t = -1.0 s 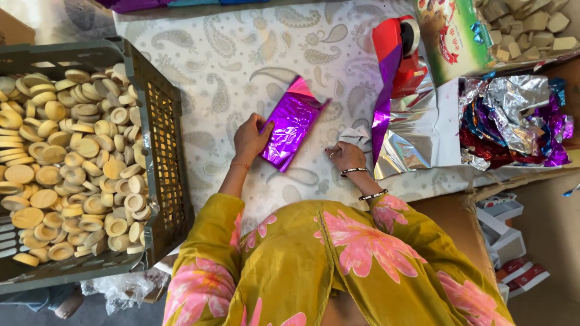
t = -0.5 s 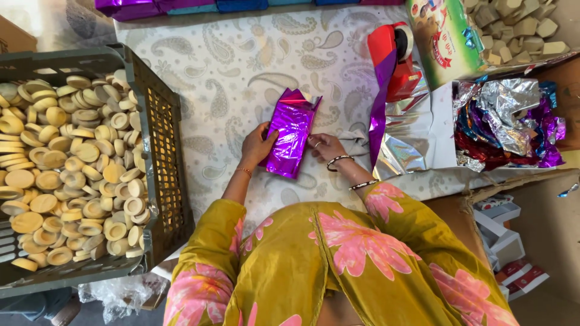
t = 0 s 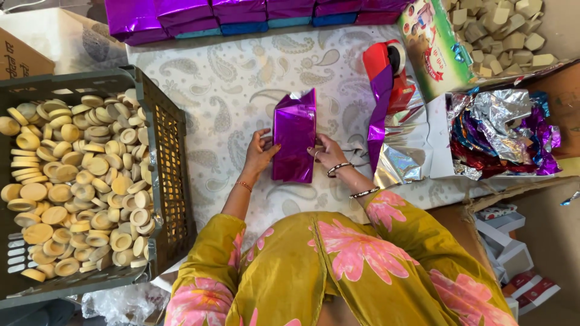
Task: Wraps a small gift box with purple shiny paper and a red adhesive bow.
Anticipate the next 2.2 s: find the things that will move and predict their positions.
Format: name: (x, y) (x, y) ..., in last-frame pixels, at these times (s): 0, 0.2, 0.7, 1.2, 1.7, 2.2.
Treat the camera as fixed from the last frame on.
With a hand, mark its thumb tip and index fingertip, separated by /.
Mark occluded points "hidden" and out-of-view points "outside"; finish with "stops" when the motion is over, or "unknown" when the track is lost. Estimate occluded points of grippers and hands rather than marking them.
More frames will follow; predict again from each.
small box wrapped in shiny purple paper: (295, 138) (295, 117) (307, 131) (309, 151) (306, 146) (304, 146)
left hand: (279, 146)/(271, 132) (280, 139)/(270, 111) (283, 136)/(280, 114) (288, 154)/(286, 137) (287, 158)/(275, 139) (293, 160)/(291, 147)
right hand: (308, 150)/(309, 137) (314, 135)/(316, 113) (318, 125)/(321, 106) (311, 155)/(321, 132) (321, 156)/(329, 138) (319, 157)/(320, 143)

